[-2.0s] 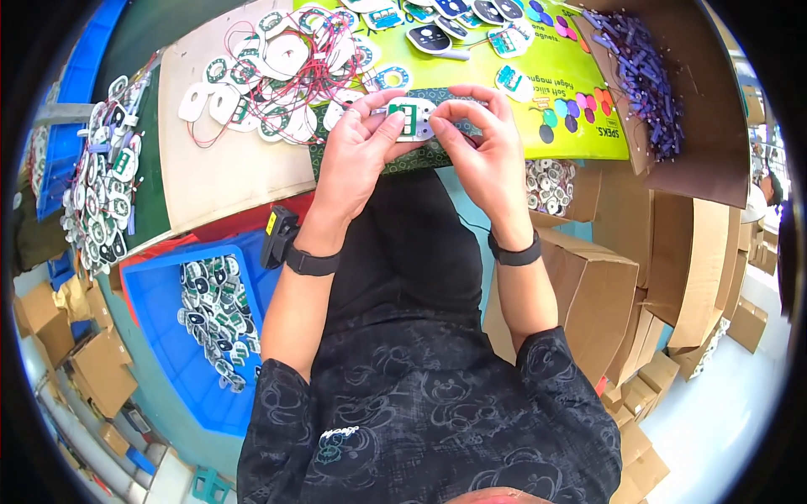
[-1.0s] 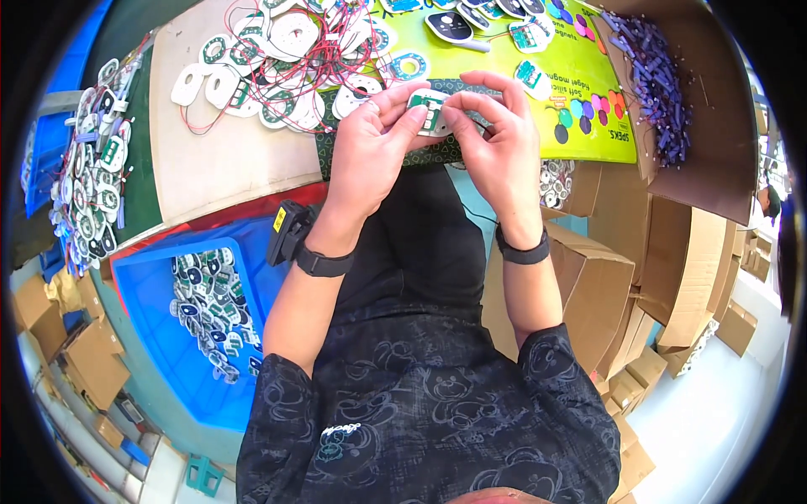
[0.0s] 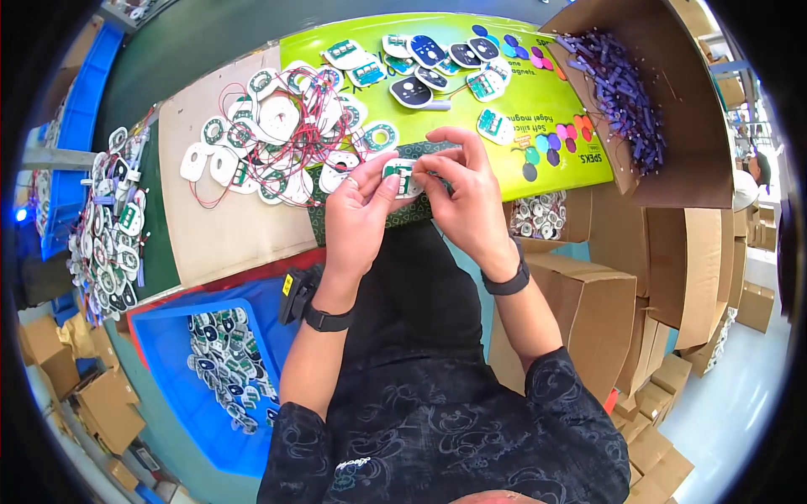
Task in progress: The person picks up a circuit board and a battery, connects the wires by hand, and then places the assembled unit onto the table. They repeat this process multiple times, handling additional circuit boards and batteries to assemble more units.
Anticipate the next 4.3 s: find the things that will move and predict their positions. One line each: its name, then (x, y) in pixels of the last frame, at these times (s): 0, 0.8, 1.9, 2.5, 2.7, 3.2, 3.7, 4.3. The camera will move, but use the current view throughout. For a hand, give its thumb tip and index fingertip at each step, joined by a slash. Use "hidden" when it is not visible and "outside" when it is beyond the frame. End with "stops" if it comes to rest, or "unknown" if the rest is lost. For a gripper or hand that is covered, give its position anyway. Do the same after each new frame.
purple battery with wires: hidden hidden hidden hidden hidden (543, 117) (525, 107) (521, 88)
left hand: (395, 178)/(396, 153) (393, 173)/(395, 149) (396, 171)/(397, 149) (386, 176)/(385, 151) (383, 177)/(383, 153) (390, 177)/(390, 152) (390, 179)/(404, 167) (392, 178)/(406, 169)
right hand: (424, 175)/(422, 169) (427, 176)/(427, 168) (423, 168)/(422, 164) (591, 126)/(597, 111) (575, 114)/(574, 107) (576, 95)/(568, 82) (573, 81)/(565, 66) (570, 95)/(579, 89)

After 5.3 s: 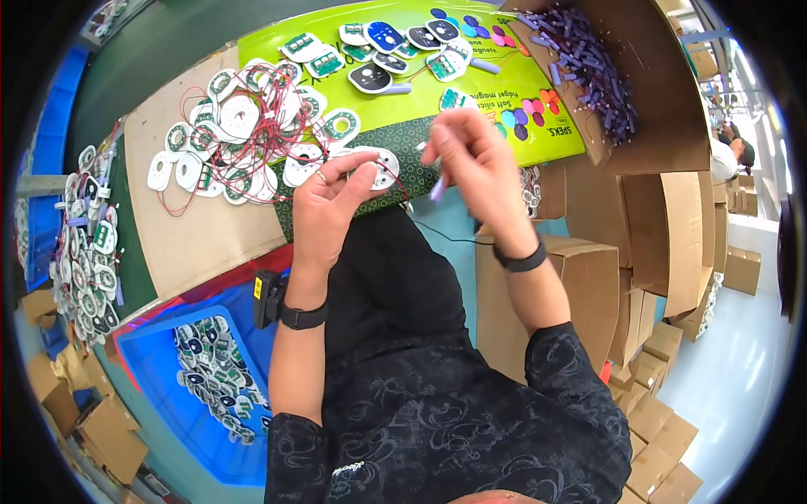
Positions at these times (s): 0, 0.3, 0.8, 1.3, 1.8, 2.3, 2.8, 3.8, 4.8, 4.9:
white housing with green circuit board: (376, 169) (370, 172) (375, 176) (375, 177) (365, 161) (365, 161) (361, 160) (358, 158) (377, 169) (383, 169)
purple battery with wires: (438, 190) (403, 210) (402, 213) (402, 216) (402, 219) (393, 214) stops
left hand: (362, 167)/(373, 154) (376, 172)/(379, 158) (373, 168)/(376, 161) (371, 162)/(376, 160) (353, 162)/(353, 134) (358, 162)/(353, 137) (354, 159)/(347, 138) (351, 157)/(343, 137) (365, 169)/(360, 137) (368, 170)/(363, 137)
right hand: (437, 129)/(432, 129) (391, 163)/(393, 155) (396, 177)/(398, 168) (396, 172)/(395, 162) (385, 174)/(387, 164) (383, 172)/(383, 162) (381, 170)/(384, 162) (378, 169)/(380, 161) (409, 176)/(403, 164) (419, 175)/(414, 163)

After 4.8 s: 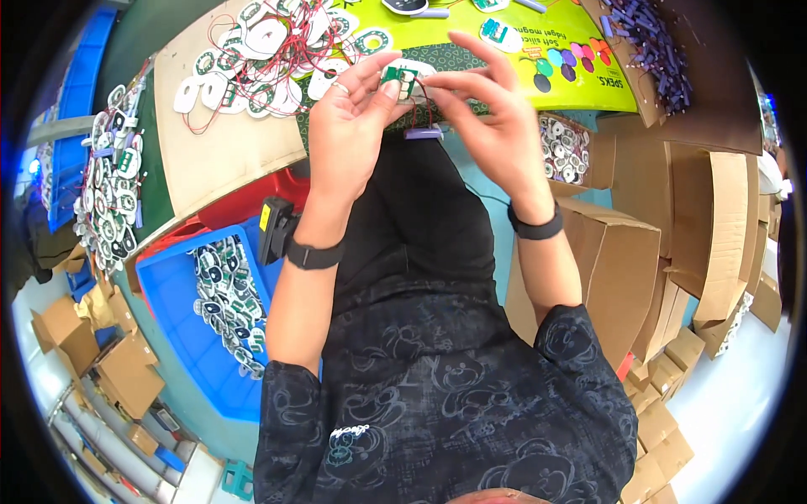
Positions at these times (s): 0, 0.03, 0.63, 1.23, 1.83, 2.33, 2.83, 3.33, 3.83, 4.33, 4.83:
white housing with green circuit board: (407, 81) (415, 81) outside hidden outside outside stops
purple battery with wires: (422, 134) (420, 132) (408, 36) hidden hidden hidden hidden hidden hidden hidden hidden
white housing with green circuit board: hidden hidden hidden hidden hidden (568, 18) outside hidden hidden hidden outside
purple battery with wires: hidden hidden hidden hidden hidden hidden outside hidden hidden outside (543, 26)
white LED disc with red wires: hidden hidden hidden hidden outside outside outside hidden outside outside (579, 35)
right hand: (443, 93)/(437, 80) (454, 92)/(448, 79) (504, 39)/(499, 31) (522, 55)/(522, 44) (520, 52)/(524, 40) (519, 51)/(526, 40) (509, 48)/(516, 38) (512, 52)/(514, 42) outside outside outside

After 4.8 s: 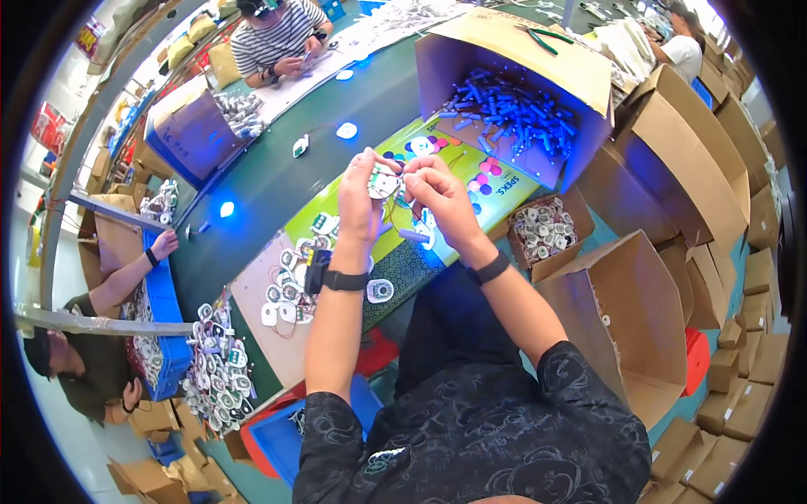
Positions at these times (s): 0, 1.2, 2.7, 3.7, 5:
white housing with green circuit board: (383, 181) (371, 216) (391, 342) (334, 383) (399, 267)
purple battery with wires: (414, 236) (405, 253) (406, 351) (352, 394) (418, 288)
white LED disc with red wires: (427, 229) (460, 234) (379, 290) hidden hidden
left hand: (366, 150)/(383, 159) (327, 191)/(366, 198) (383, 321)/(395, 325) (316, 369)/(335, 360) (417, 257)/(416, 248)
right hand: (407, 180)/(405, 198) (479, 185)/(470, 200) (368, 280)/(362, 273) (253, 343)/(253, 307) (402, 239)/(398, 233)

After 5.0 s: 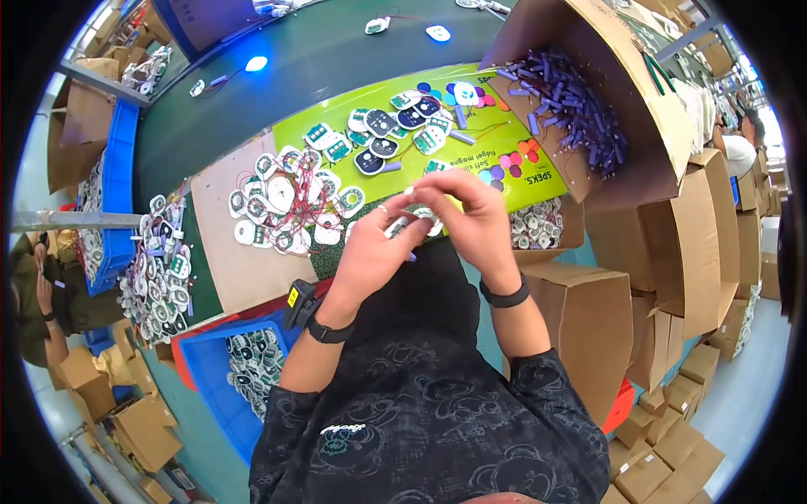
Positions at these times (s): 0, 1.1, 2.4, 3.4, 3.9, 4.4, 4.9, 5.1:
white housing with green circuit board: (398, 226) (375, 202) (383, 207) stops
purple battery with wires: (411, 257) (399, 234) (402, 233) hidden hidden hidden hidden (390, 235)
left hand: (425, 222)/(424, 208) (397, 184)/(402, 182) (350, 174)/(392, 169) (349, 175)/(389, 178) (350, 175)/(391, 179) (348, 172)/(388, 175) stops
right hand: (419, 199)/(417, 190) (421, 192)/(422, 184) (398, 210)/(400, 198) (399, 206)/(402, 200) (400, 209)/(399, 202) stops

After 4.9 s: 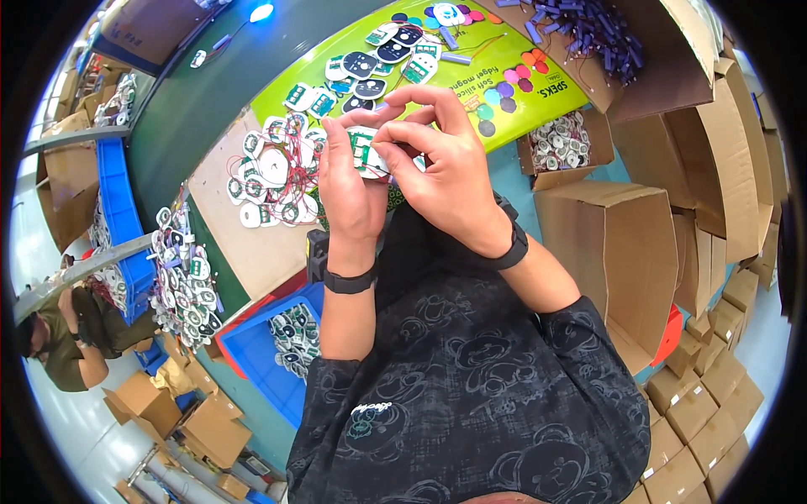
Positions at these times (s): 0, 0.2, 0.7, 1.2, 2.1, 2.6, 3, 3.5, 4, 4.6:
white housing with green circuit board: (367, 151) (367, 151) (371, 141) (399, 15) outside outside stops
purple battery with wires: hidden (391, 181) (408, 135) (429, 86) hidden hidden hidden hidden hidden hidden
white LED disc with red wires: (420, 161) (422, 159) (424, 152) (484, 123) outside outside stops
white disc with glowing blue LEDs: (448, 14) (448, 14) (448, 14) (448, 14) (448, 14) (448, 12) (445, 11) outside outside (556, 102)
left hand: (320, 124)/(370, 115) (321, 126)/(370, 116) (330, 118)/(369, 103) (371, 16)/(374, 14) outside/(298, 6) (442, 19)/(426, 8) (449, 12)/outside outside outside (408, 88)/(408, 76)
right hand: (390, 148)/(385, 138) (390, 148)/(387, 141) (385, 134)/(378, 127) (446, 43)/(444, 22) (469, 111)/(469, 98) (468, 110)/(468, 99) (464, 109)/(464, 100) (465, 100)/(466, 86) (388, 22)/outside (538, 103)/(538, 88)

